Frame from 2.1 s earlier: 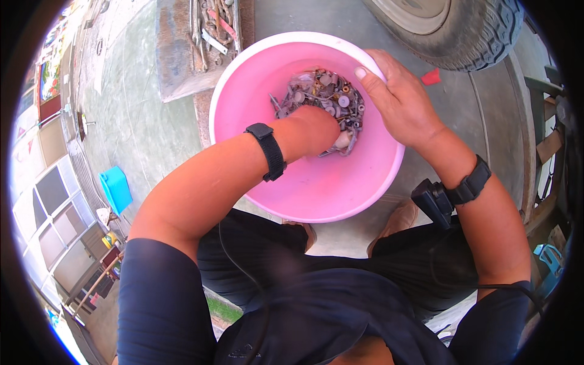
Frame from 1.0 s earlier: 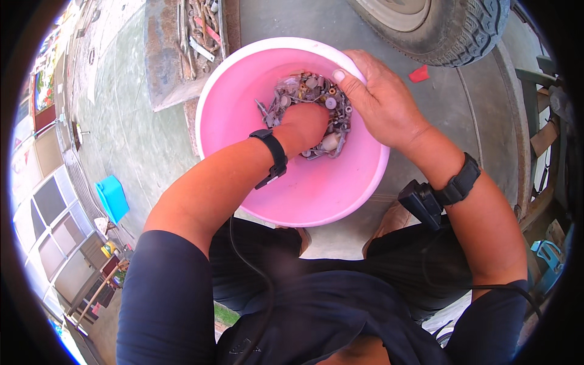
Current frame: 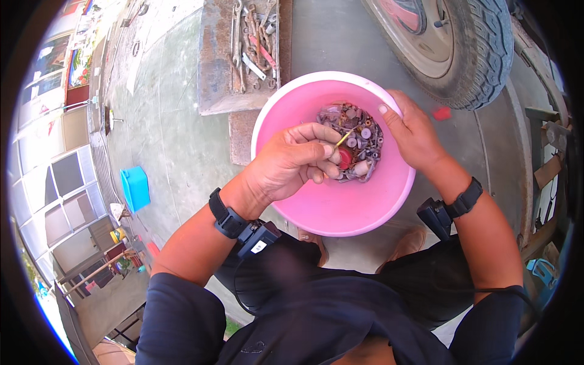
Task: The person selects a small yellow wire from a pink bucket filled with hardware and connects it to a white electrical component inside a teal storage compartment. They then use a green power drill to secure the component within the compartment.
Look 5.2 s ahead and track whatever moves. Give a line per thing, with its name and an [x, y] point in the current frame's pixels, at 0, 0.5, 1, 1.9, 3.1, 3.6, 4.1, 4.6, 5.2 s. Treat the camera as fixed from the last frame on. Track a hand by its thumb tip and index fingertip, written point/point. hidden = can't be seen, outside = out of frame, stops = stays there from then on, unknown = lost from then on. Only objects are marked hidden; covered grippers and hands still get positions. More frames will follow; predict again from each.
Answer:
small yellow wire: [343, 139] [314, 125] [356, 126] [368, 124] stops
left hand: [328, 148]/[338, 138] [304, 135]/[318, 125] [341, 126]/[347, 125] [351, 169]/[353, 165] [320, 189]/[323, 188] [315, 189]/[313, 186] [327, 176]/[333, 173] [353, 156]/[358, 144] [363, 154]/[373, 142]
right hand: [385, 106]/[380, 97] [383, 107]/[381, 96] [373, 127]/[371, 111] [379, 124]/[373, 117] stops

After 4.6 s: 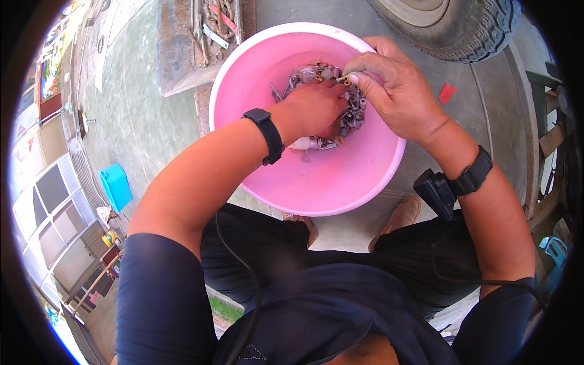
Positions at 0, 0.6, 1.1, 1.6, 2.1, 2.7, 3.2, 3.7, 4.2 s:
left hand: [334, 121]/[339, 107] [345, 119]/[355, 105] [326, 136]/[329, 128] [316, 144]/[325, 136] [327, 90]/[337, 76] [339, 127]/[345, 123] [333, 123]/[341, 122] [315, 94]/[315, 79] [326, 107]/[328, 94]

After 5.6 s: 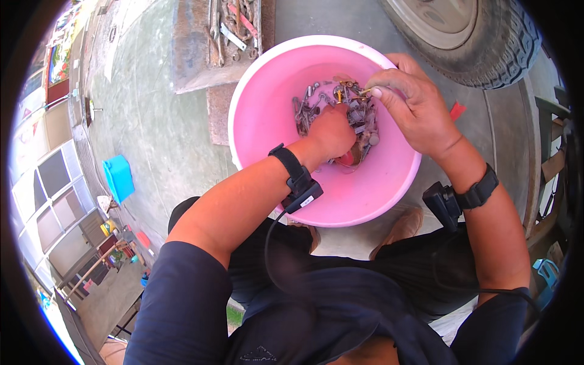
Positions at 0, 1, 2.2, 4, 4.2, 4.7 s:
left hand: [347, 130]/[343, 111] [337, 166]/[345, 149] [353, 167]/[365, 145] stops
right hand: [380, 90]/[372, 83] [378, 96]/[371, 87] [379, 100]/[376, 90] stops

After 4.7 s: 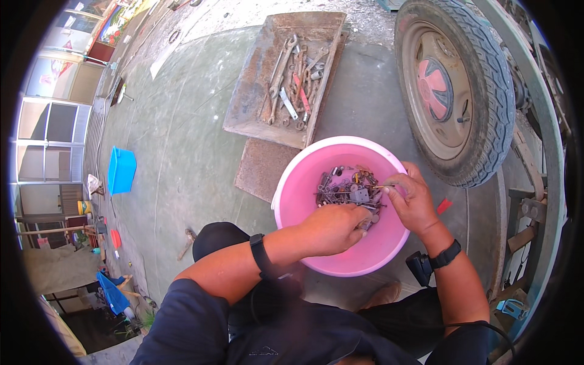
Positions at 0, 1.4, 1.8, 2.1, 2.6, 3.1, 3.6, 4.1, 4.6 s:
left hand: [360, 235]/[370, 220] [359, 235]/[365, 223] [359, 236]/[367, 222] [359, 236]/[366, 222] [359, 236]/[367, 220] [358, 235]/[366, 221] [358, 235]/[364, 221] [344, 203]/[346, 182] [333, 183]/[332, 166]

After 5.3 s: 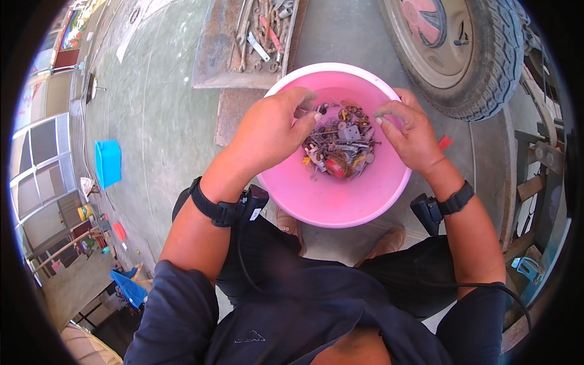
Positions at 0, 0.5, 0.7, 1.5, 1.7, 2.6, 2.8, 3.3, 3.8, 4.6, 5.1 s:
pink plastic bucket: [334, 146] [333, 146] [333, 145] [333, 146] [330, 146] [333, 146] [333, 145] [331, 145] [332, 146] [333, 145] [347, 146]
thin metal rod: hidden hidden hidden hidden hidden [328, 133] [323, 131] [316, 122] [300, 111] [296, 112] hidden
left hand: [313, 117]/[310, 98] [313, 115]/[309, 97] [310, 114]/[308, 96] [306, 110]/[305, 99] [326, 145]/[325, 138] [327, 118]/[329, 118] [304, 93]/[309, 91] [297, 88]/[305, 84] [297, 94]/[292, 94] [277, 114]/[278, 110] [298, 131]/[299, 124]

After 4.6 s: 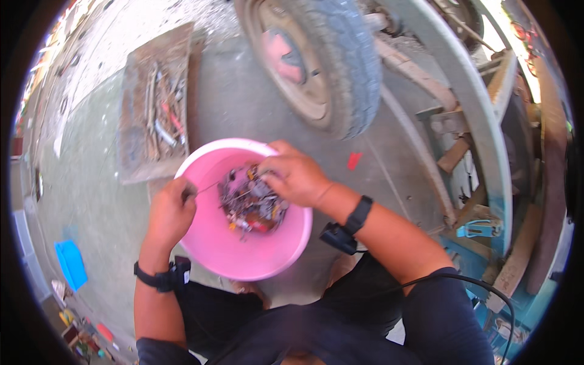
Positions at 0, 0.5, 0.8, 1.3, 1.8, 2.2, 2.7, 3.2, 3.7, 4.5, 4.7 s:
left hand: [191, 196]/[191, 192] [212, 205]/[211, 198] [249, 266]/[248, 254] [488, 350]/[485, 327] unknown
right hand: [268, 176]/[265, 171] [277, 198]/[285, 175] [337, 295]/[350, 254] unknown

